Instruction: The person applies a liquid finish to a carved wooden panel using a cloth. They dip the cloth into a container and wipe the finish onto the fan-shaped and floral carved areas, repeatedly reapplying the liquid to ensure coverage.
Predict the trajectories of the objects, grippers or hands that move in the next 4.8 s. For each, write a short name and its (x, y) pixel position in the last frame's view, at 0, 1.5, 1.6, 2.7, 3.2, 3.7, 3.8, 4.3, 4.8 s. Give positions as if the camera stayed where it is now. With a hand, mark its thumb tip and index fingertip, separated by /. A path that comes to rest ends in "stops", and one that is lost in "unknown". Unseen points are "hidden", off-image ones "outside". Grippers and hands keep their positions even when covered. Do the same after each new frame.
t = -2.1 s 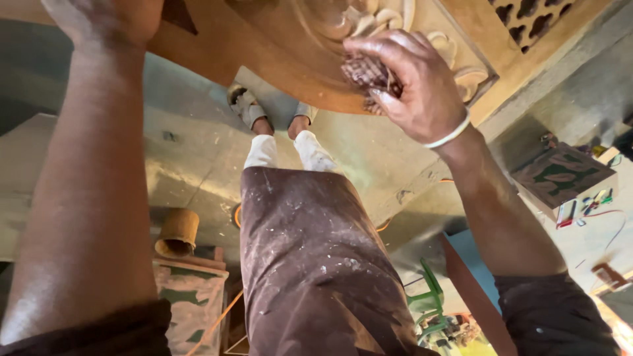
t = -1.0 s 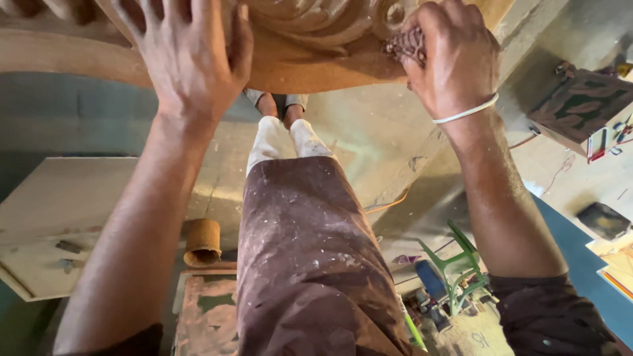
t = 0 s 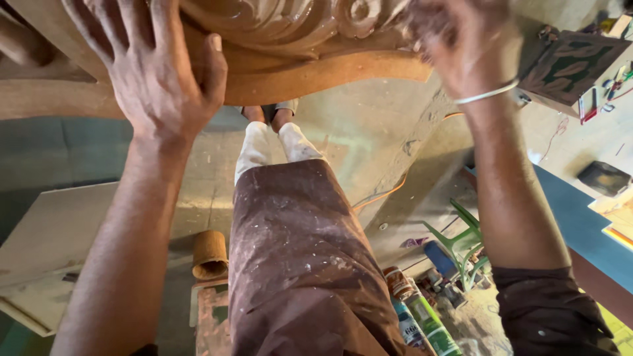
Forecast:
brown stained cloth wad: (427, 24) (427, 35) (437, 12) hidden hidden outside (344, 15) (345, 40) (322, 3)
left hand: (206, 38)/outside (196, 45)/outside (197, 46)/outside (207, 50)/outside (209, 56)/outside (206, 66)/outside (206, 67)/outside (181, 60)/outside (135, 61)/(68, 8)
right hand: (434, 40)/(436, 12) (435, 49)/(440, 23) (433, 29)/(438, 1) outside outside outside (344, 24)/outside (362, 45)/(339, 27) (358, 39)/(333, 3)

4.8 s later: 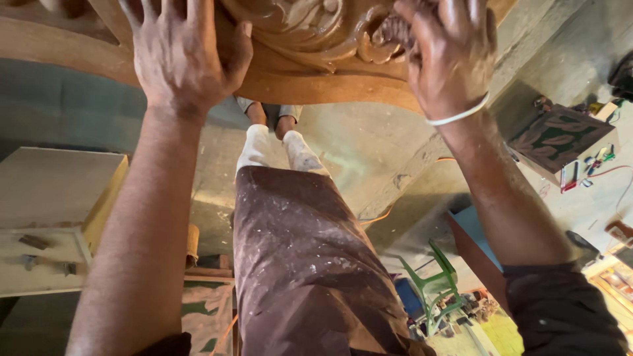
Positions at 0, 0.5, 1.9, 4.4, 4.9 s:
brown stained cloth wad: (397, 30) (418, 48) (442, 66) outside outside
right hand: (417, 66)/(408, 31) (430, 63)/(437, 37) (441, 78)/(454, 51) outside unknown

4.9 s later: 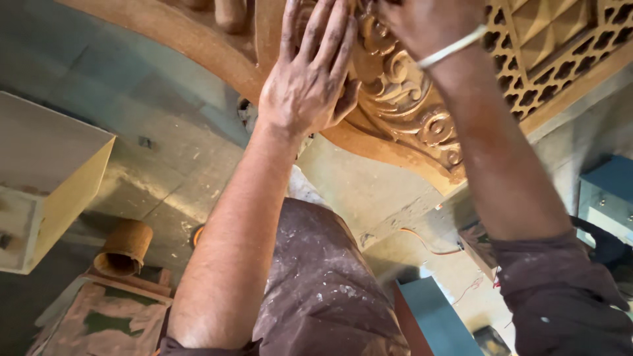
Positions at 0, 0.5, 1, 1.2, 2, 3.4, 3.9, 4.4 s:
brown stained cloth wad: (400, 20) (382, 20) (409, 75) (437, 73) (455, 60) (442, 91) (427, 80) (412, 70)
left hand: (356, 82)/(344, 19) (355, 81)/(342, 23) (350, 78)/(347, 14) (353, 78)/(349, 17) (352, 75)/(346, 24) (347, 72)/(350, 36) (347, 74)/(349, 31) (357, 76)/(356, 23)

